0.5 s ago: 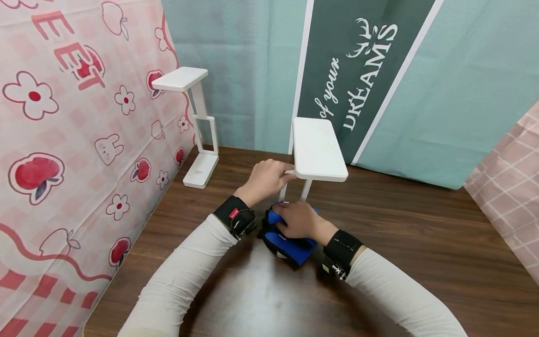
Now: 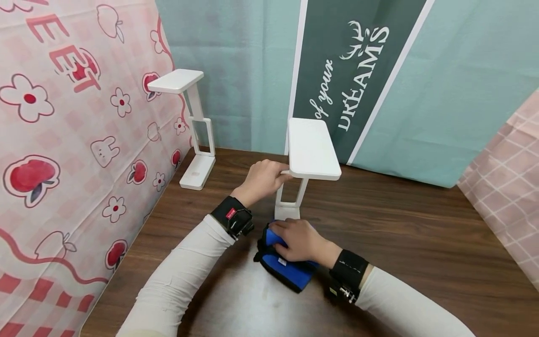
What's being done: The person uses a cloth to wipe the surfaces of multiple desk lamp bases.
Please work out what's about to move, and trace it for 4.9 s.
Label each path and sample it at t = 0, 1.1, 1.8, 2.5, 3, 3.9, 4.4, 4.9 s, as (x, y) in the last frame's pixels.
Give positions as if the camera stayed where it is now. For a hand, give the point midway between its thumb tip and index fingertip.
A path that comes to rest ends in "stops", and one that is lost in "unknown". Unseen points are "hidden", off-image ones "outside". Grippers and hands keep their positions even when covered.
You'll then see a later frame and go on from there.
white folding desk lamp: (304, 183) (306, 182) (306, 178) (305, 134) (309, 131) stops
blue cloth with black trim: (285, 263) (346, 276) (345, 275) stops
left hand: (299, 174) (297, 177) (299, 175) (305, 133) (310, 131) (221, 142) (205, 167) (213, 124)
right hand: (276, 239) (339, 249) stops

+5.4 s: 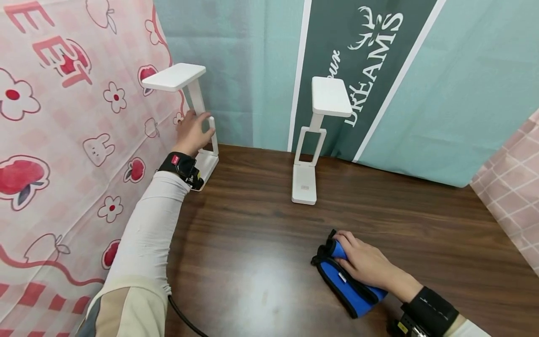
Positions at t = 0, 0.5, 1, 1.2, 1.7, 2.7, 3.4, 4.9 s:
white folding desk lamp: (201, 114) (214, 123) (212, 124) (215, 126) (224, 134) (252, 150) (275, 165) (300, 191)
left hand: (215, 119) (227, 125) (227, 127) (230, 129) (238, 135) (267, 153) (288, 167) (293, 174)

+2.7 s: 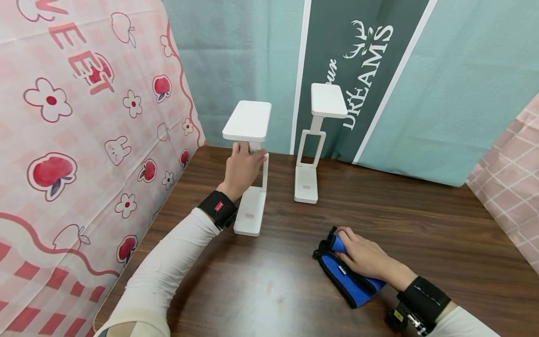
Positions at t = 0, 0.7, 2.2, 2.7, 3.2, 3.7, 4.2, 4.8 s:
white folding desk lamp: (256, 151) (277, 164) (301, 186) (305, 189) (317, 201) stops
blue cloth with black trim: (347, 271) (346, 271) (347, 271) (346, 271) (348, 278) (323, 254) (316, 258) (313, 266)
left hand: (270, 153) (289, 166) (293, 171) (299, 186) (311, 196) stops
right hand: (342, 246) (342, 246) (342, 246) (342, 247) (344, 254) (316, 236) (301, 243) (304, 253)

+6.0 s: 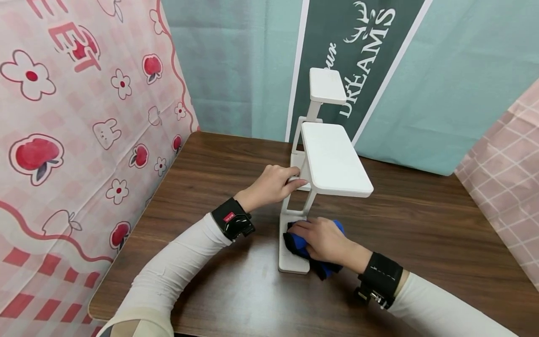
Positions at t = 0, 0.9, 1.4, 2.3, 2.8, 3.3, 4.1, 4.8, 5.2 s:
blue cloth with black trim: (311, 253) (315, 261) (318, 246) (318, 260) (319, 246) (318, 256) (313, 257) (307, 241) (307, 255)
right hand: (303, 238) (307, 249) (310, 234) (312, 248) (311, 238) (309, 249) (305, 249) (299, 232) (299, 248)

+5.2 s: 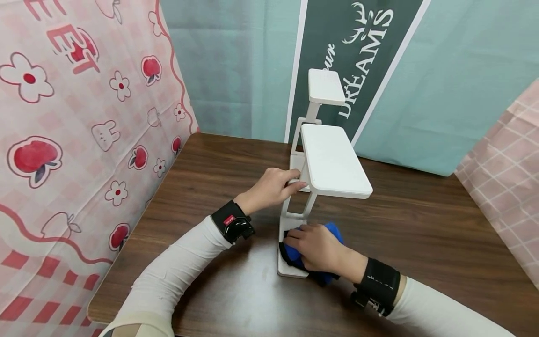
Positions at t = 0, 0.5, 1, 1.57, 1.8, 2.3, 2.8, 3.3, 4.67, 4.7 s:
blue cloth with black trim: (307, 256) (306, 256) (307, 246) (317, 244) (318, 242) (309, 241) (318, 242) (312, 247) (327, 248) (327, 248)
right hand: (299, 249) (298, 246) (299, 236) (308, 235) (307, 232) (300, 231) (309, 232) (301, 237) (313, 246) (313, 246)

